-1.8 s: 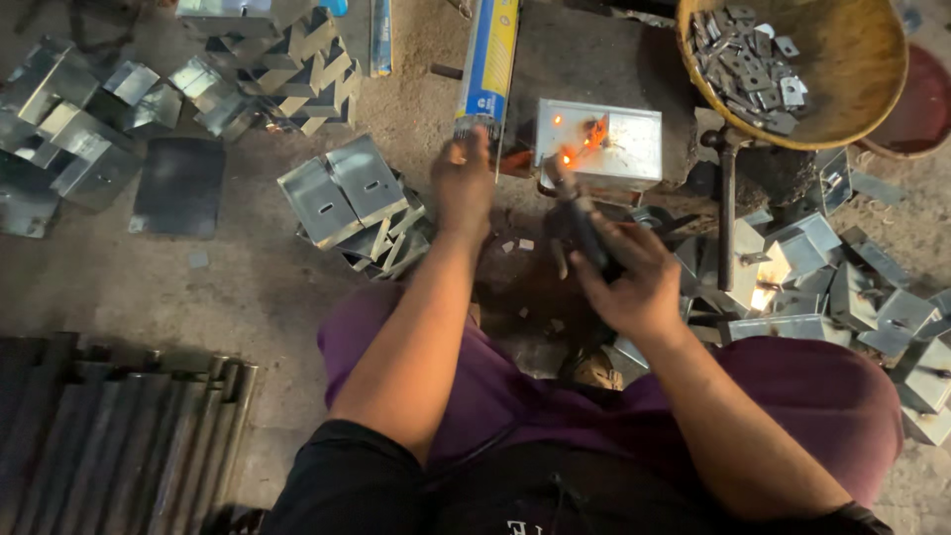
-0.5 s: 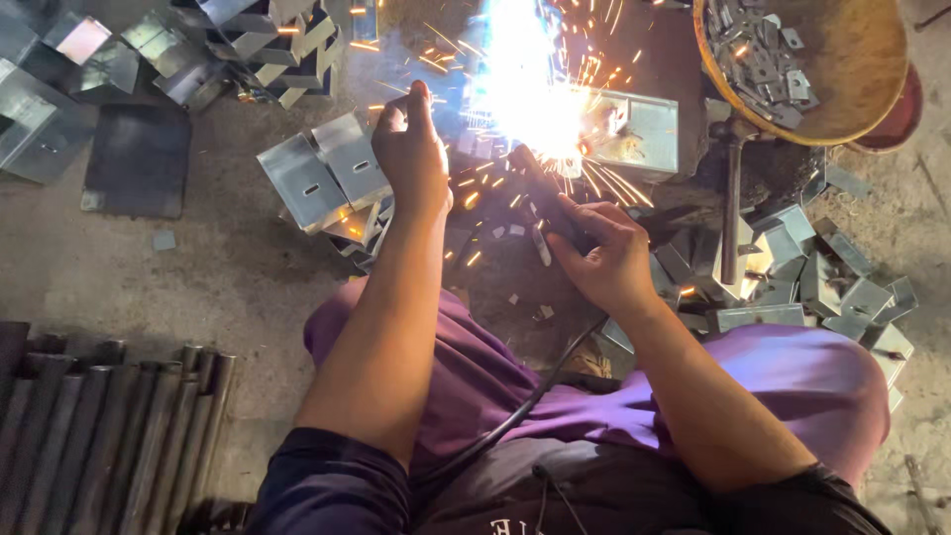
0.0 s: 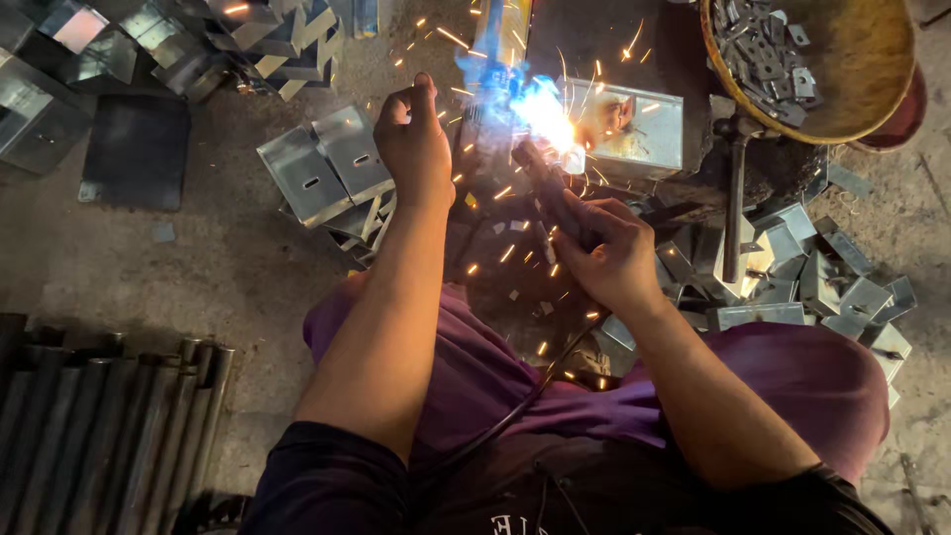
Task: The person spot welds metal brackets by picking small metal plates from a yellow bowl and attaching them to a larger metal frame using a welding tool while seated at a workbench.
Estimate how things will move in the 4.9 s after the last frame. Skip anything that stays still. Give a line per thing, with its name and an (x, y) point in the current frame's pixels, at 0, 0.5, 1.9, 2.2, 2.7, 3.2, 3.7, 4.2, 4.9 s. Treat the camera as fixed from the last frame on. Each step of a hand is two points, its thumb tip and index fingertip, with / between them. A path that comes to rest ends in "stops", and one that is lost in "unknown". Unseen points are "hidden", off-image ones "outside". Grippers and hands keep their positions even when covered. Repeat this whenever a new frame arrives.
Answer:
black welding electrode holder: (556, 198) (557, 204) (768, 195) (781, 199) (795, 202) (739, 197) (704, 203) (652, 234) (663, 243)
galvanized metal box: (624, 129) (624, 129) (648, 133) (634, 144) (611, 150) (590, 138) (593, 122) stops
small metal plate with hole: hidden hidden hidden hidden hidden hidden (516, 189) (540, 170) (528, 159)
left hand: (421, 78)/(434, 97) (420, 83)/(428, 98) (587, 110)/(623, 98) (611, 111)/(603, 108) (587, 122)/(570, 103) (520, 126)/(527, 115) (528, 187)/(515, 175) (531, 179)/(524, 181) (518, 169)/(517, 174)
right hand: (559, 236)/(570, 193) (555, 234)/(563, 195) (804, 190)/(776, 189) (809, 193)/(780, 191) (789, 197)/(789, 186) (719, 219)/(738, 187) (673, 243)/(702, 201) (621, 264)/(669, 219) (639, 280)/(686, 225)

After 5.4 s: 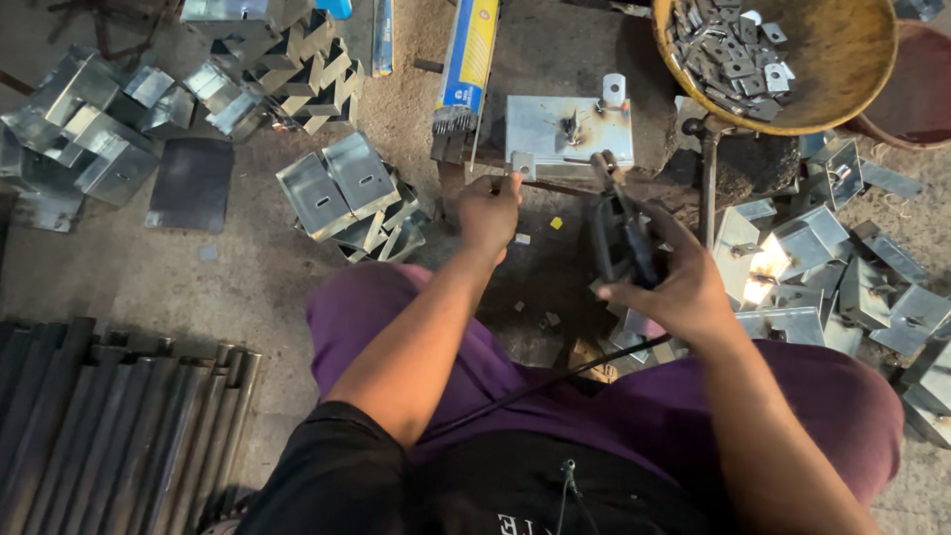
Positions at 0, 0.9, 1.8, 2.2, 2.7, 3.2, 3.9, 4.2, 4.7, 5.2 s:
black welding electrode holder: (627, 223) (589, 223) (587, 221) (589, 222) (588, 224) (612, 201) (612, 193) (551, 232) (556, 227) (559, 223)
small metal plate with hole: (522, 166) hidden hidden hidden hidden hidden (517, 166) (501, 164) stops
left hand: (518, 175)/(519, 190) (519, 178)/(519, 189) (516, 174)/(516, 183) (517, 173)/(517, 189) (516, 176)/(520, 192) (519, 185)/(523, 198) (533, 175)/(546, 190) (463, 144)/(471, 153) (445, 128)/(444, 137) (428, 115)/(428, 116)
right hand: (603, 294)/(644, 206) (559, 277)/(588, 213) (560, 274)/(600, 210) (565, 273)/(602, 214) (557, 278)/(595, 212) (580, 269)/(636, 203) (607, 245)/(632, 187) (560, 265)/(564, 226) (555, 251)/(561, 221) (560, 254)/(567, 215)

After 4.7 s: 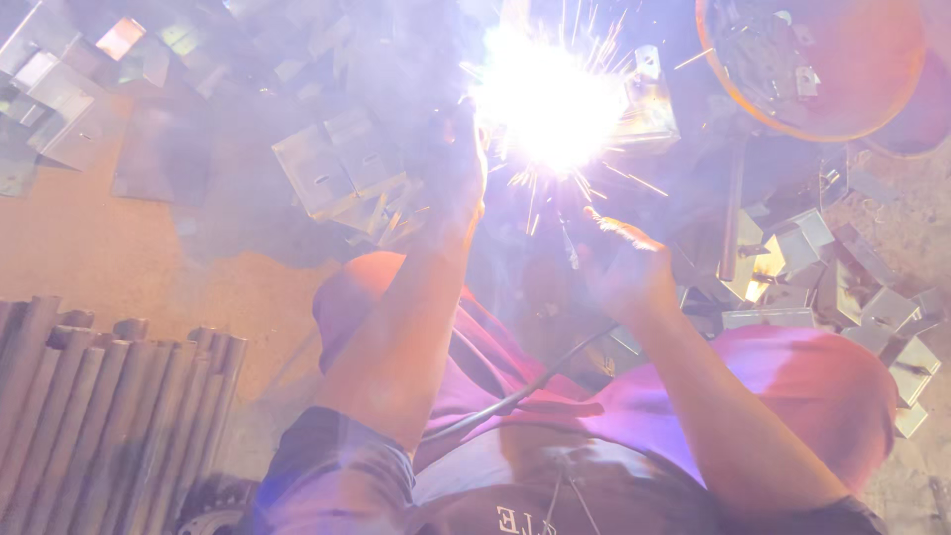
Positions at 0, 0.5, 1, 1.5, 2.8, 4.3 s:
black welding electrode holder: (585, 220) (590, 216) (590, 222) (583, 208) (648, 203) (666, 205)
left hand: (469, 105)/(464, 113) (460, 89)/(456, 89) (454, 96)/(454, 96) (451, 92)/(452, 85) (466, 82)/(464, 76) (464, 103)/(458, 105)
right hand: (582, 245)/(591, 214) (588, 248)/(599, 209) (588, 246)/(595, 217) (591, 246)/(598, 218) (652, 231)/(657, 205) (652, 211)/(666, 185)

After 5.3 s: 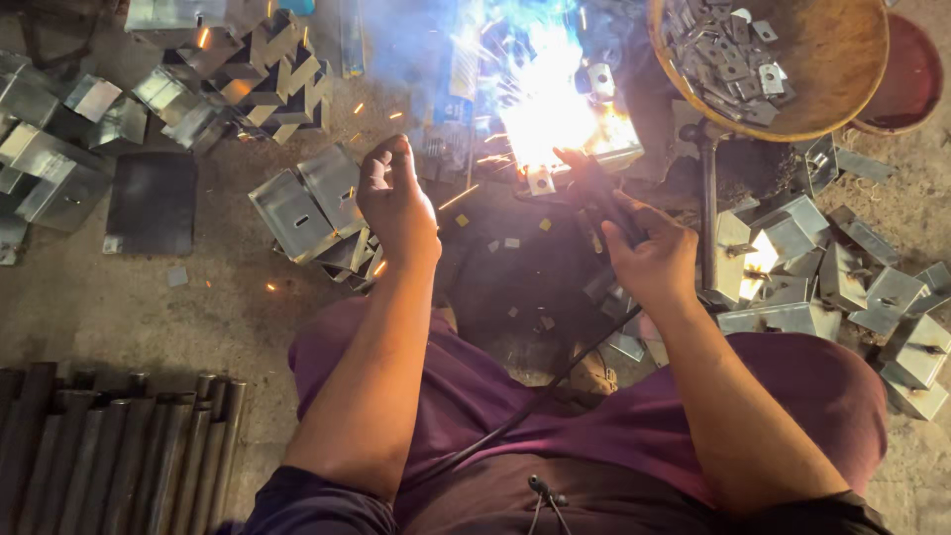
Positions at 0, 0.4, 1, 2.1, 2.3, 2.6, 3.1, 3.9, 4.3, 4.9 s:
black welding electrode holder: (606, 201) (712, 151) (895, 164) outside outside outside outside outside outside outside
galvanized metal box: (576, 131) (576, 131) (576, 131) (666, 253) outside outside hidden hidden hidden hidden
galvanized metal box: hidden hidden hidden hidden hidden hidden hidden (759, 331) (759, 331) (768, 284)
left hand: (400, 143)/(401, 137) (494, 194)/(496, 195) (558, 174)/(566, 171) (674, 217)/(656, 212) outside outside (569, 168)/(565, 171) (606, 197)/(601, 192) (630, 201)/(623, 190) (624, 183)/(618, 176)
right hand: (608, 225)/(622, 190) (684, 174)/(719, 134) (827, 174)/(788, 175) outside outside outside/(939, 286) (928, 425)/(892, 401) (865, 322)/(882, 315) (729, 254)/(733, 222) (743, 256)/(738, 230)

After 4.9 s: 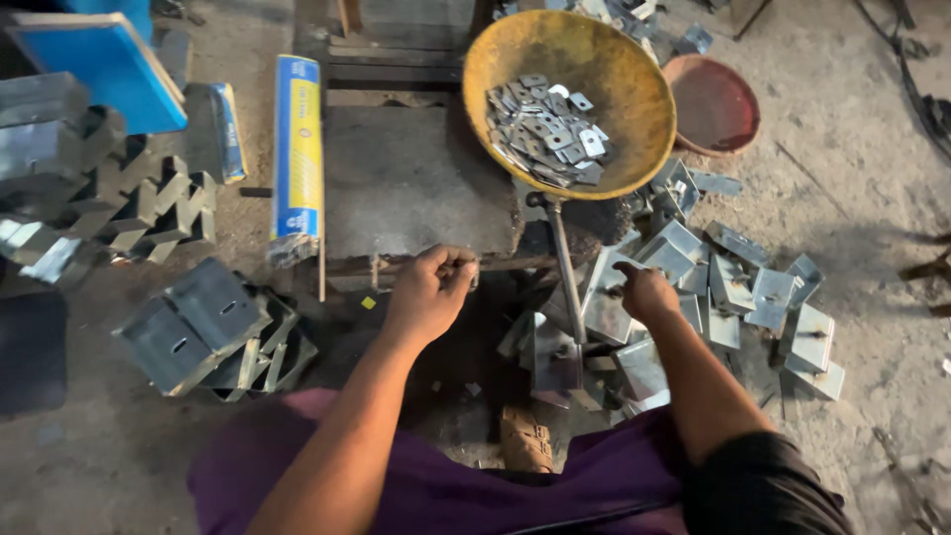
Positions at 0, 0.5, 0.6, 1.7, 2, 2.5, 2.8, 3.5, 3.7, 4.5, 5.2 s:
galvanized metal box: (648, 315) (656, 303) (586, 286) (416, 249) (425, 238) stops
left hand: (474, 267)/(470, 260) (422, 244)/(420, 238) (378, 236)/(380, 232) (387, 240)/(386, 236) (431, 254)/(426, 245) (460, 255)/(450, 245) (456, 255)/(448, 245) (460, 260)/(452, 250) (463, 262)/(454, 252) (458, 261)/(449, 253) (497, 285)/(490, 277)
right hand: (630, 290)/(620, 267) (685, 282)/(703, 243) (630, 257)/(646, 213) (447, 217)/(464, 195) (567, 140)/(576, 122) (544, 147)/(535, 111) (587, 134)/(591, 102) (633, 127)/(641, 102) (573, 139)/(578, 114) (559, 121)/(558, 104) (604, 145)/(614, 128)

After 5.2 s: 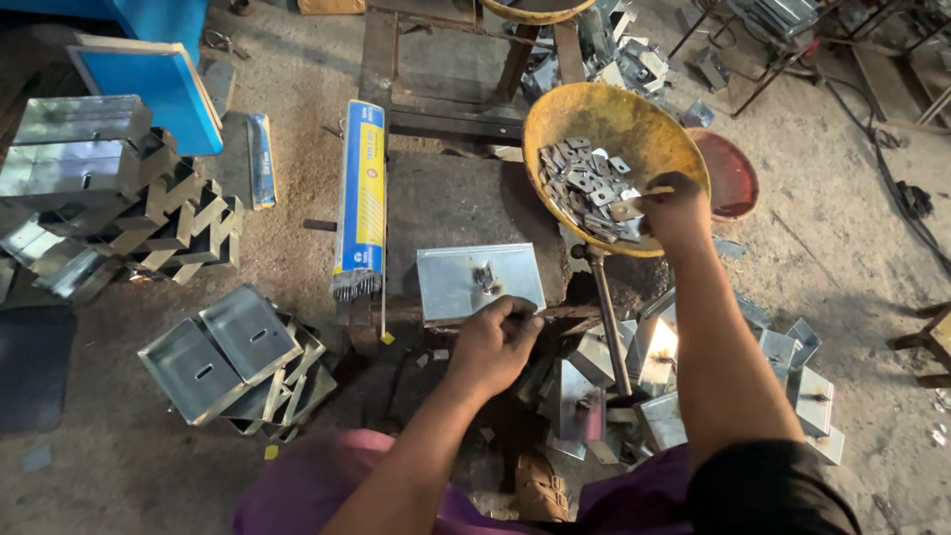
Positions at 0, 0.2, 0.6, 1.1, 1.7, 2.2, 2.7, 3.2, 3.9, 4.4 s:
black welding electrode holder: (834, 507) (834, 507) (834, 507) (834, 507) (834, 507) (834, 507) (834, 507) (834, 507) (748, 471) (761, 443)
small metal plate with hole: hidden hidden hidden (575, 168) (557, 250) (553, 338) (539, 308) (515, 305) (511, 307) (473, 279)
left hand: (539, 320)/(531, 312) (539, 323)/(531, 312) (548, 324)/(541, 313) (556, 325)/(549, 313) (532, 299)/(533, 295) (525, 312)/(540, 318) (531, 319)/(533, 327) (514, 320)/(510, 321) (505, 320)/(499, 323) (463, 289)/(456, 298)
right hand: (635, 202)/(645, 188) (641, 197)/(652, 182) (574, 185)/(584, 171) (566, 183)/(578, 167) (578, 243)/(582, 228) (551, 301)/(572, 295) (555, 323)/(565, 306) (601, 369)/(608, 341) (731, 443)/(740, 456) (751, 425)/(764, 406)

